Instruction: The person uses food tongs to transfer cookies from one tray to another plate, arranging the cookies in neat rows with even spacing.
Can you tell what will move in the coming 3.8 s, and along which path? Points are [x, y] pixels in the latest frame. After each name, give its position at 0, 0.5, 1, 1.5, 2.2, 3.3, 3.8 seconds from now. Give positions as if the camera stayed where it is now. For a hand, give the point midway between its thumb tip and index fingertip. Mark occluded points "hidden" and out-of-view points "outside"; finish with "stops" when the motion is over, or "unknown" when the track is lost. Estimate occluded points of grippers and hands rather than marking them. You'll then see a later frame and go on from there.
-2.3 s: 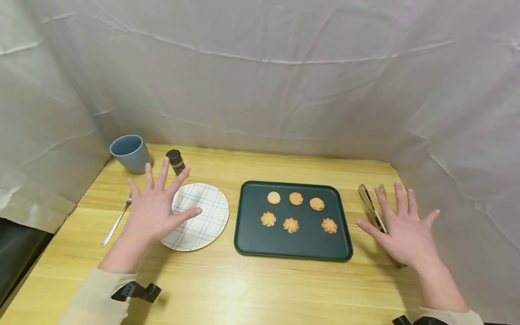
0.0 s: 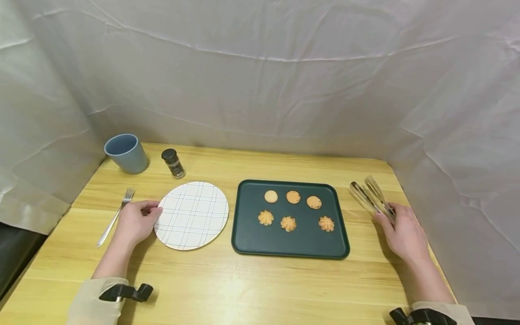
metal food tongs: [379, 204] [369, 200] [354, 196] [335, 198] [320, 201] [319, 201] [313, 198]
right hand: [383, 208] [374, 201] [356, 198] [336, 200] [321, 203] stops

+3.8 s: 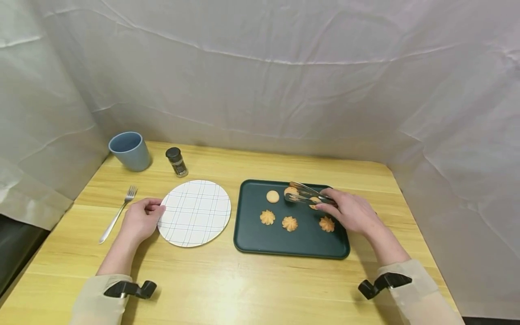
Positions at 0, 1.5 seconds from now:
metal food tongs: [315, 198] [268, 189]
round orange cookie: [291, 193] [244, 188]
right hand: [319, 201] [273, 193]

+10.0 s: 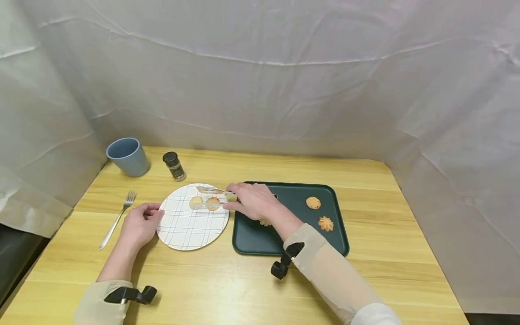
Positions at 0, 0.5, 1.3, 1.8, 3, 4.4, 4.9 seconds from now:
metal food tongs: [224, 199] [242, 193] [284, 189] [311, 191] [335, 207] [313, 189] [287, 185]
round golden speckled cookie: [313, 203] [313, 203] [313, 203] [313, 203] [314, 201] [288, 186] [262, 183]
right hand: [226, 197] [246, 194] [287, 191] [315, 194] [338, 208] [318, 193] [291, 189]

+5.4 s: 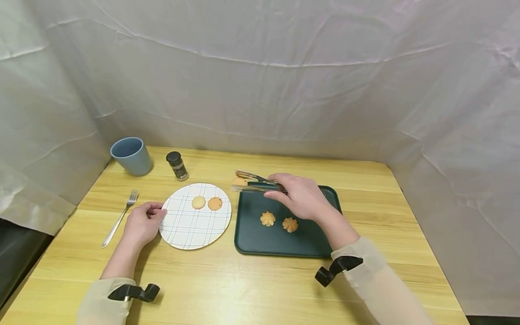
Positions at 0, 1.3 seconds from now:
metal food tongs: [264, 185] [208, 196]
round golden speckled cookie: [240, 183] [186, 196]
right hand: [268, 188] [212, 194]

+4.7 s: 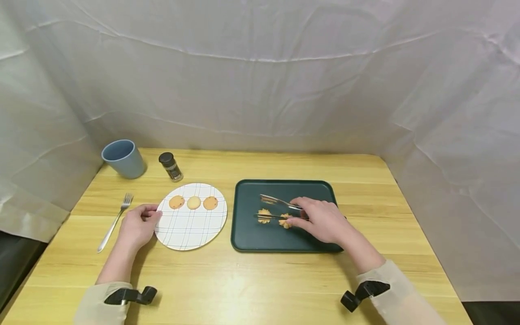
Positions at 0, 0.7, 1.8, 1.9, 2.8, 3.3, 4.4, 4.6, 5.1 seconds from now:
metal food tongs: [288, 211] [289, 216] [289, 213] [287, 211] [251, 209] [234, 214] [250, 209] [259, 208] [291, 211]
flower-shaped golden cookie: [264, 216] [264, 216] [263, 212] [261, 210] [224, 210] [210, 220] stops
right hand: [290, 213] [293, 218] [292, 215] [291, 213] [255, 210] [237, 215] [255, 211] [263, 210] [292, 214]

